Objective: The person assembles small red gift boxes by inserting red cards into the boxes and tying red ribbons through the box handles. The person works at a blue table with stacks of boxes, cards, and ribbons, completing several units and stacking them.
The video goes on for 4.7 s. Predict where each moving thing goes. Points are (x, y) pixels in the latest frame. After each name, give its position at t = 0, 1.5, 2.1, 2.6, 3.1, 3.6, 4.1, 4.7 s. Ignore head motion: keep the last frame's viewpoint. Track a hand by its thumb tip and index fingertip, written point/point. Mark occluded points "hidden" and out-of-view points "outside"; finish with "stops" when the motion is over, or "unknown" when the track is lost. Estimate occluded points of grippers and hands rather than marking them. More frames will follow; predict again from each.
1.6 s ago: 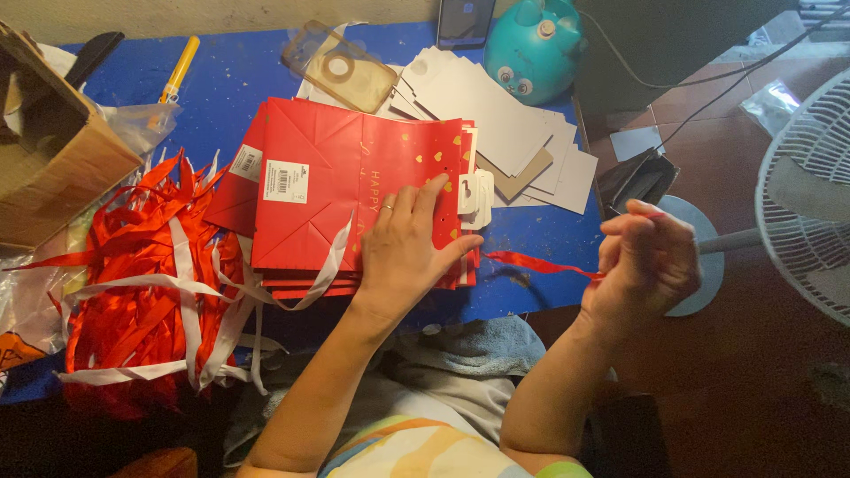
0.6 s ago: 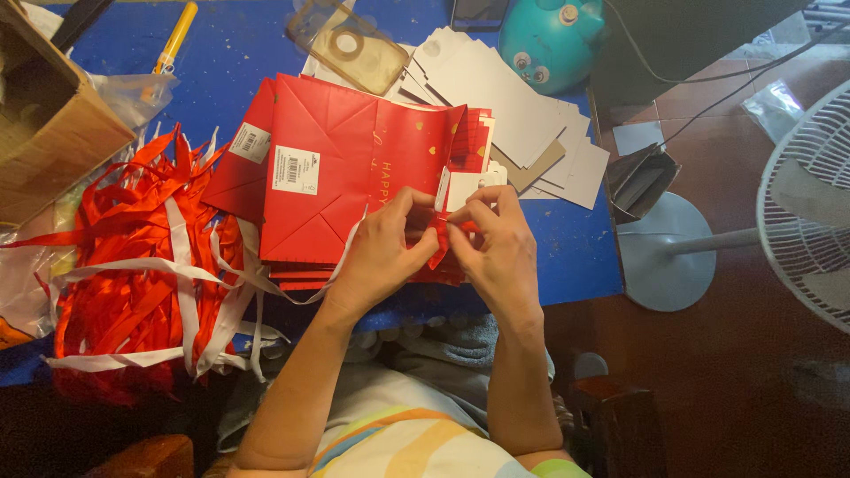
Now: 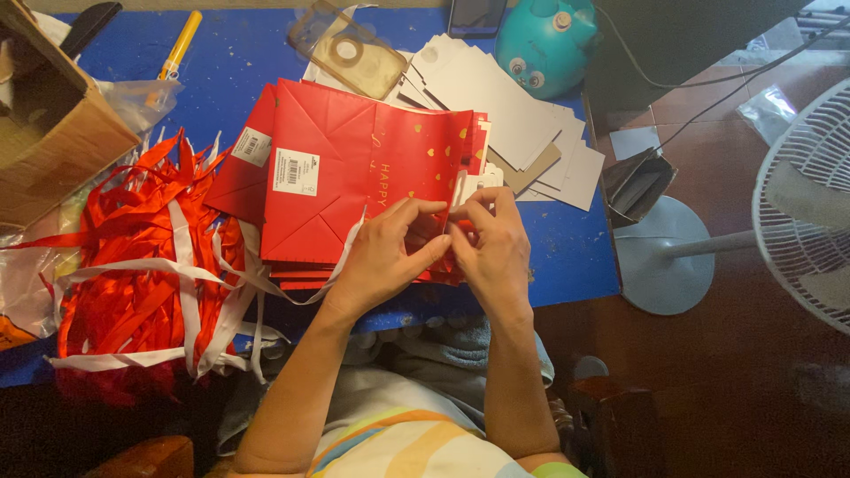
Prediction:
red satin ribbon: (446, 239) (397, 191) (394, 191) (403, 226) (418, 227) (425, 229) (423, 225) (418, 195)
left hand: (444, 241)/(441, 210) (311, 151)/(318, 153) (318, 164)/(314, 142) (408, 130)/(410, 133) (429, 157)/(432, 147) (440, 167)/(442, 158) (440, 161)/(432, 128) (418, 153)/(419, 122)
right hand: (451, 222)/(454, 211) (456, 211)/(458, 193) (456, 224)/(467, 179) (456, 237)/(462, 188) (466, 158)/(460, 137) (454, 168)/(453, 152) (460, 167)/(464, 157) (489, 152)/(485, 150)

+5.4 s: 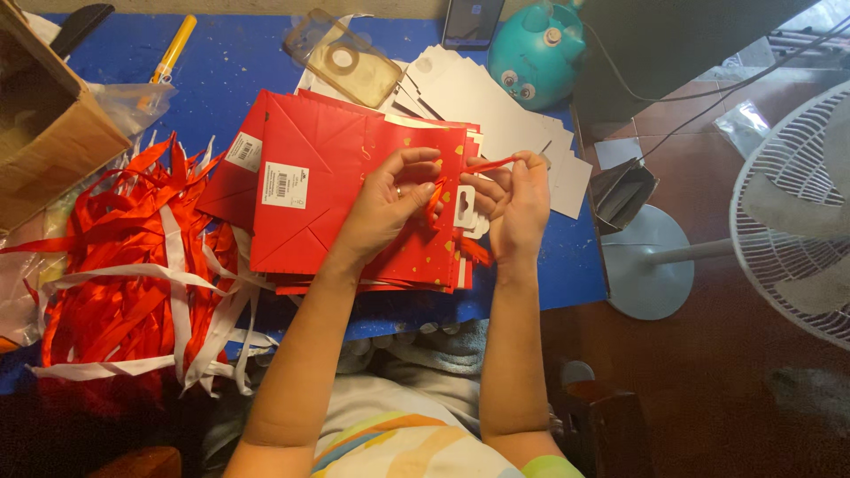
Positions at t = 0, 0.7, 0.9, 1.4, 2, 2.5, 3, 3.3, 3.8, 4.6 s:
red gift bag with gold hearts: (356, 190) (359, 186) (362, 183) (355, 181) (353, 168) (345, 163) (359, 163) (368, 165) (355, 164) (482, 132)
red satin ribbon: (436, 199) (439, 203) (438, 202) (441, 228) (441, 197) (442, 167) (435, 165) (440, 174) (435, 212) hidden
left hand: (431, 186)/(437, 155) (463, 228)/(453, 168) (471, 237)/(455, 152) (436, 192)/(443, 144) (438, 204)/(457, 149) (427, 191)/(441, 132) (445, 212)/(460, 154) (452, 225)/(467, 167) (431, 297)/(414, 209) (387, 275)/(392, 290)
right hand: (525, 160)/(513, 154) (539, 173)/(530, 164) (540, 174)/(531, 164) (482, 237)/(452, 243) (433, 212)/(437, 211) (479, 214)/(455, 191) (474, 191)/(463, 159) (471, 199)/(459, 191) (498, 212)/(500, 181) (519, 219)/(522, 225)

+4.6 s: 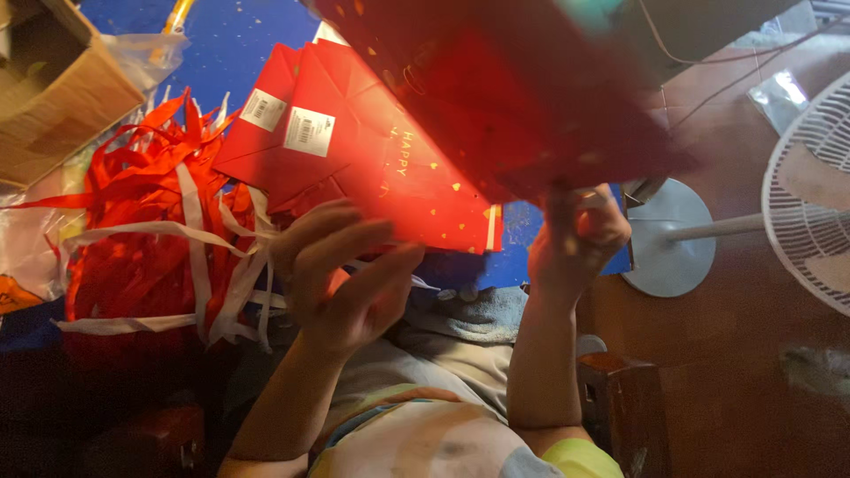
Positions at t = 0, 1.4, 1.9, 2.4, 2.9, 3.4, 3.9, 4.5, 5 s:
red gift bag with gold hearts: (511, 86) (405, 117) stops
red satin ribbon: hidden hidden hidden hidden (301, 218) (357, 234) (429, 244) (592, 256) (626, 261)
bunch of loose white ribbons: (250, 262) (250, 262) (205, 179) (182, 156) (194, 178) stops
left hand: (412, 235)/(420, 247) (247, 246)/(207, 217) (201, 165)/(200, 147) (193, 156)/(182, 136) (300, 225)/(292, 218) (363, 245)/(363, 220) (346, 222)/(349, 205) (414, 263)/(417, 251) (488, 230)/(466, 153)
right hand: (549, 182)/(551, 189) (302, 280)/(269, 231) (227, 246)/(190, 197) (215, 230)/(187, 195) (311, 280)/(290, 260) (379, 274)/(370, 246) (564, 273)/(548, 276) (754, 275)/(750, 258) (683, 252)/(675, 221)

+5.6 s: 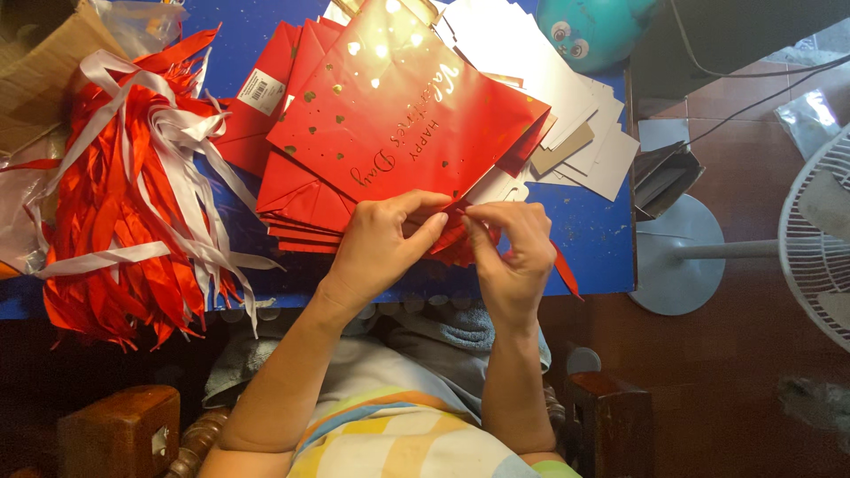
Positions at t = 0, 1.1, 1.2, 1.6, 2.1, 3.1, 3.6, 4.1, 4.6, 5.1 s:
red gift bag with gold hearts: (408, 119) (414, 120) (413, 120) (415, 129) (416, 129) (386, 142) (381, 139) (378, 136) (378, 136) (389, 139)
red satin ribbon: (552, 258) (551, 255) (552, 255) (457, 197) (450, 171) (440, 221) (434, 222) (424, 214) (427, 216) (443, 182)
left hand: (443, 217)/(446, 199) (451, 202)/(448, 198) (449, 202)/(447, 199) (401, 168)/(404, 162) (371, 145)/(383, 140) (474, 158)/(482, 156) (461, 152)/(452, 149) (461, 144)/(446, 146) (462, 137)/(453, 136) (444, 133)/(447, 132)
right hand: (464, 221)/(470, 214) (502, 212)/(488, 199) (476, 209)/(488, 200) (500, 208)/(495, 200) (493, 202)/(511, 171) (471, 229)/(466, 209) (505, 186)/(519, 141) (476, 174)/(473, 141) (473, 173)/(470, 156) (490, 174)/(493, 165)

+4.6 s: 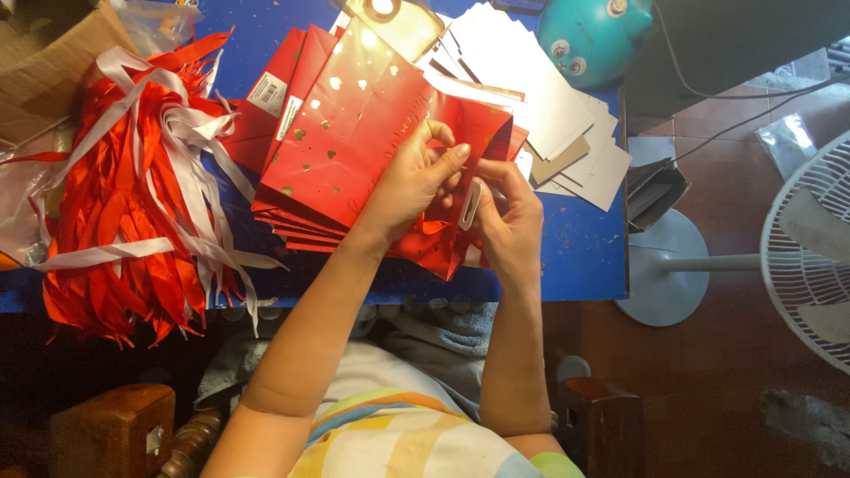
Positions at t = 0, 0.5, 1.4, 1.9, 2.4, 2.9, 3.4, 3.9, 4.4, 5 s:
red satin ribbon: (429, 222) (445, 190) (449, 198) (469, 198) (459, 172) (468, 167) (461, 202) (466, 184) (464, 180) (465, 191)
left hand: (465, 147)/(456, 146) (448, 142)/(451, 142) (442, 158)/(463, 165) (460, 191)/(465, 209) (441, 162)/(456, 174) (483, 172)/(480, 160) (474, 169)/(472, 188) (444, 142)/(460, 176) (443, 149)/(459, 139) (456, 167)/(467, 157)
right hand: (474, 182)/(472, 165) (491, 183)/(494, 174) (520, 174)/(512, 172) (518, 177)/(510, 174) (502, 181)/(505, 165) (490, 186)/(494, 170) (518, 180)/(506, 183) (539, 178)/(525, 179) (557, 188)/(546, 182) (582, 205)/(574, 191)

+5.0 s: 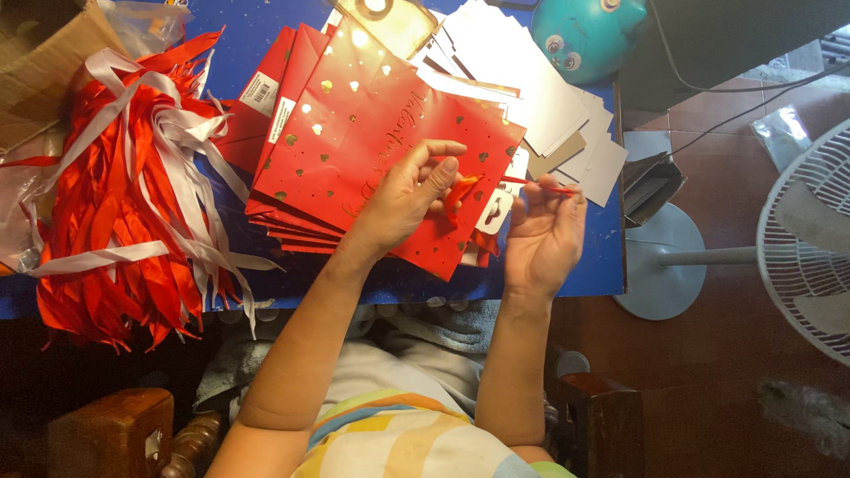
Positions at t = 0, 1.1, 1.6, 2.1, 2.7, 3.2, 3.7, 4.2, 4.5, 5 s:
red gift bag with gold hearts: (388, 147) (385, 140) (398, 129) (409, 129) (438, 157) (602, 147) (573, 181) (565, 159) stops
red satin ribbon: (461, 189) (476, 198) (459, 182) (449, 173) (482, 225) (580, 262) hidden hidden hidden hidden
left hand: (451, 164)/(462, 154) (450, 213)/(445, 201) (434, 212)/(433, 202) (419, 217)/(419, 205) (465, 264)/(465, 253) (490, 283)/(493, 251) (470, 245)/(474, 211) (467, 239)/(466, 213) (379, 237)/(373, 225) (176, 200)/(131, 182)
right hand: (578, 200)/(570, 186) (560, 213)/(542, 210) (496, 255)/(482, 250) (457, 233)/(449, 224) (519, 248)/(517, 185) (587, 279)/(633, 250) (554, 265)/(551, 226) (511, 259)/(501, 223) (406, 246)/(378, 227) (296, 280)/(256, 272)

